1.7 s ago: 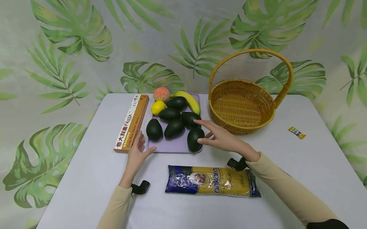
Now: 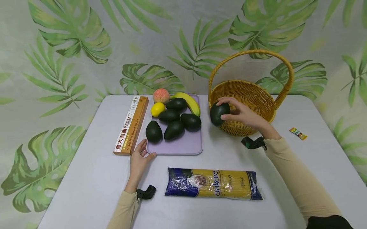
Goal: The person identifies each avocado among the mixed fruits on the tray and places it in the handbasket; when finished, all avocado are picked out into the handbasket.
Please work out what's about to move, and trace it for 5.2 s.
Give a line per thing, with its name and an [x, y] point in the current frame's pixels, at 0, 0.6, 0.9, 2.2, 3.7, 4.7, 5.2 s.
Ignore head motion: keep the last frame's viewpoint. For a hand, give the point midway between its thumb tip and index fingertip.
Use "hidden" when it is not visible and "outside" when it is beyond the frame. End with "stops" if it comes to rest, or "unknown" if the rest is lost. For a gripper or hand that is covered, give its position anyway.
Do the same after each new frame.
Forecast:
dark green avocado: [220, 113] [233, 92] [230, 93] [227, 97] stops
dark green avocado: [174, 130] [174, 130] [174, 130] [174, 130] [176, 133] [247, 96] [248, 96]
right hand: [221, 111] [232, 89] [229, 89] [209, 103] [176, 133] [246, 95] [247, 94]

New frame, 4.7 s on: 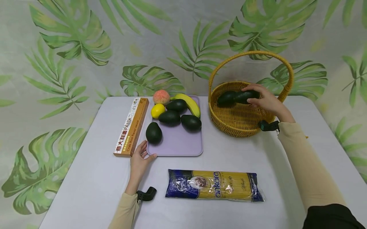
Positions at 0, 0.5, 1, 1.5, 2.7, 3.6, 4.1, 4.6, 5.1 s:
dark green avocado: [154, 133] [154, 133] [154, 133] [154, 133] [154, 134] [168, 129] [209, 111] [234, 106] [225, 107]
right hand: [246, 96] [247, 95] [247, 98] [237, 95] [155, 131] [167, 128] [212, 110] [234, 103] [225, 105]

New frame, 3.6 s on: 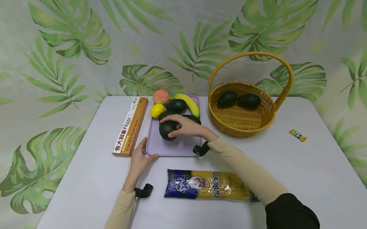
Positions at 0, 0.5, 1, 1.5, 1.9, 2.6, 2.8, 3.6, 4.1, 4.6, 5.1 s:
dark green avocado: [168, 129] [209, 111] [234, 107] [225, 108] [222, 109] [219, 109] stops
dark green avocado: [193, 120] [193, 120] [193, 120] [193, 120] [193, 120] [193, 120] [193, 120] [193, 120] [190, 124] [194, 121] [230, 108]
right hand: [167, 128] [212, 110] [234, 104] [224, 105] [221, 107] [229, 103] [227, 101] [192, 120] [188, 126] [194, 122] [231, 107]

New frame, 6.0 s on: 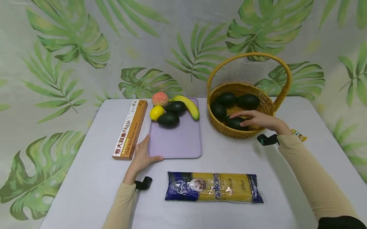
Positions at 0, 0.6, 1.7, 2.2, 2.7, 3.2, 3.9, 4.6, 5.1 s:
dark green avocado: [168, 120] [168, 120] [168, 120] [167, 120] [182, 116] [234, 102] [248, 104] [239, 108] [238, 109]
right hand: [236, 120] [237, 109] [172, 116] [168, 121] [184, 115] [235, 100] [248, 101] [245, 104] [230, 106]

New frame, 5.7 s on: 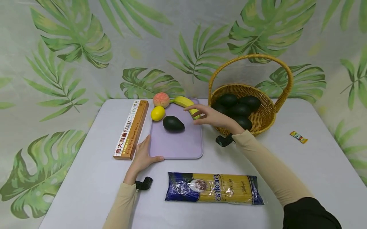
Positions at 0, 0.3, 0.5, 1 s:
right hand: [191, 116] [178, 120] [173, 124] unknown

